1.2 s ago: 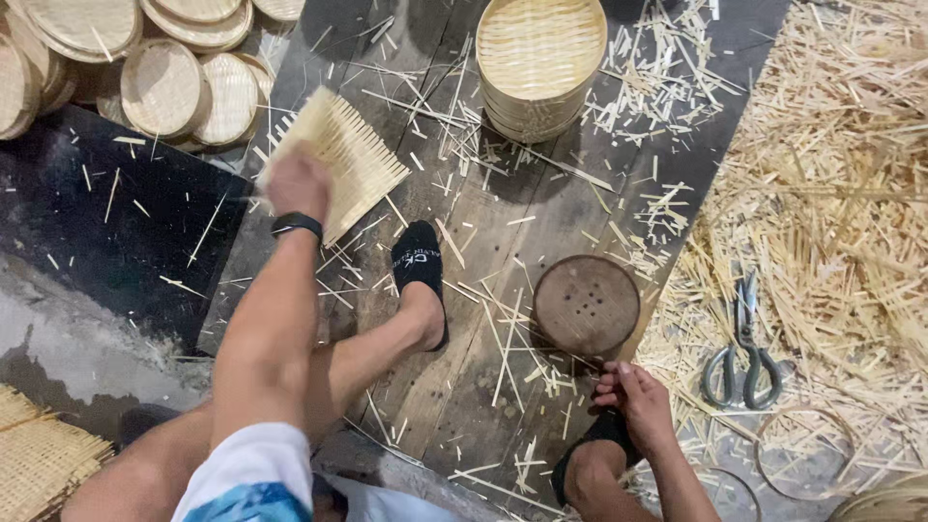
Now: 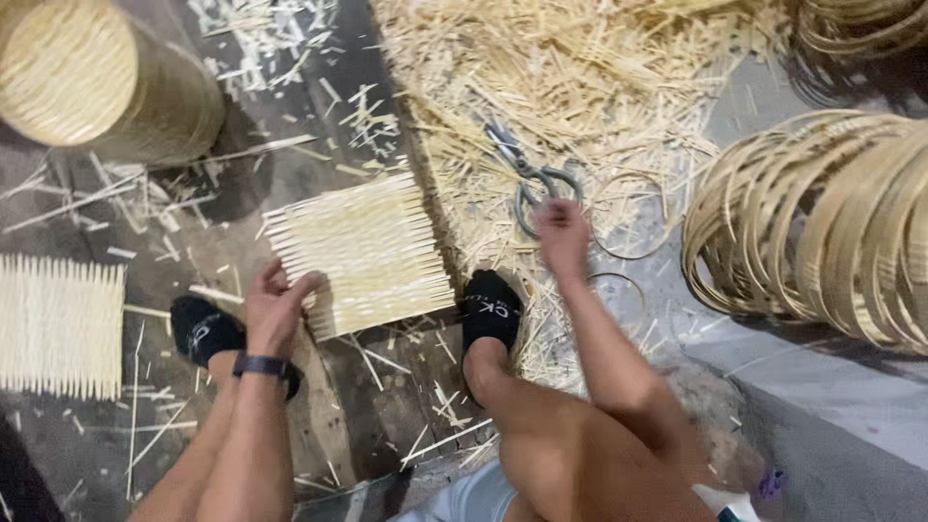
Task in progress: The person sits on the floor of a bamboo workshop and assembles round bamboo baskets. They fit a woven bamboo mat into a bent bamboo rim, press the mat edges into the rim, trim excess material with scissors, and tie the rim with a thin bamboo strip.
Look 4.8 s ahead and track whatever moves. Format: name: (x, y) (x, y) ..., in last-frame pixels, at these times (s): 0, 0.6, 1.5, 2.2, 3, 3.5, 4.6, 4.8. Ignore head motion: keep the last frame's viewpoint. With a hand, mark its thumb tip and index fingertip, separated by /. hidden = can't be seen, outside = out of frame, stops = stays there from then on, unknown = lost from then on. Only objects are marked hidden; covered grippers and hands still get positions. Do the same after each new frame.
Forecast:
square woven bamboo mat: (362, 257) (357, 245) (357, 245) (357, 245) (357, 245) (357, 245) (376, 229) (370, 230)
thin bamboo rim ring: (628, 215) (473, 263) (412, 320) (383, 272) (372, 237) stops
left hand: (311, 276)/(280, 264) (360, 189)/(384, 191) (324, 213)/(365, 251) (304, 208)/(306, 244) (317, 247)/(309, 239) (320, 245)/(311, 239) (348, 198)/(349, 190) (345, 193)/(350, 194)
right hand: (537, 217)/(545, 204) (551, 289)/(539, 285) (347, 266)/(350, 243) (401, 181)/(400, 215) (417, 212)/(421, 198) (419, 215)/(423, 203) (365, 311)/(354, 260) (359, 301)/(357, 255)

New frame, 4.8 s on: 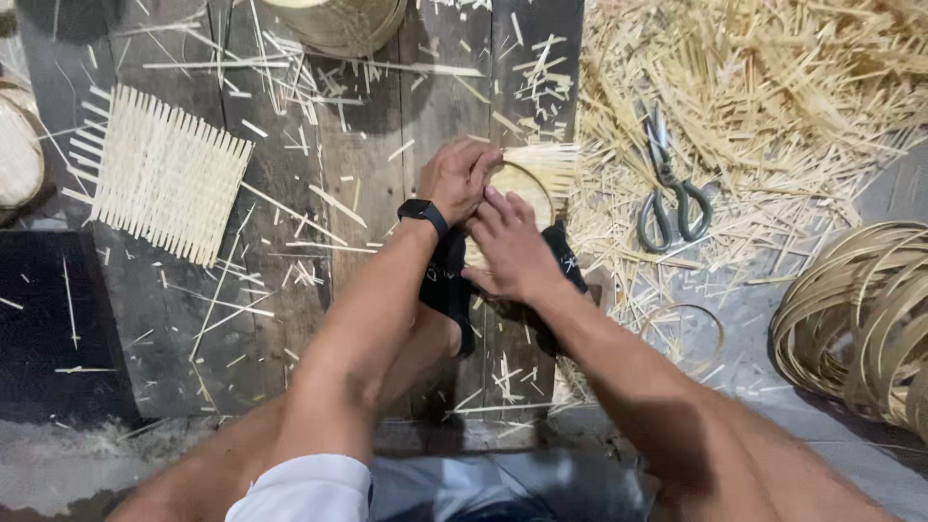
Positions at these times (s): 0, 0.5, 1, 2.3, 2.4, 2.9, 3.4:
square woven bamboo mat: (515, 203) (496, 221) (544, 171) (530, 205) (528, 205) (521, 212) (528, 219)
round wooden mold: hidden hidden (506, 153) (507, 198) (503, 200) (501, 200) (514, 209)
metal scissors: (667, 181) (667, 181) (667, 181) (629, 225) (634, 221) (586, 197) (576, 189)
left hand: (496, 154)/(496, 155) (494, 151)/(483, 159) (506, 221)/(510, 206) (522, 239)/(545, 189) (515, 236)/(549, 192) (526, 227)/(493, 169) (524, 238)/(527, 170)
right hand: (470, 264)/(482, 220) (509, 150)/(513, 183) (734, 223)/(752, 233) (609, 248)/(635, 226) (612, 242)/(638, 221) (606, 212)/(625, 199) (591, 209)/(625, 195)

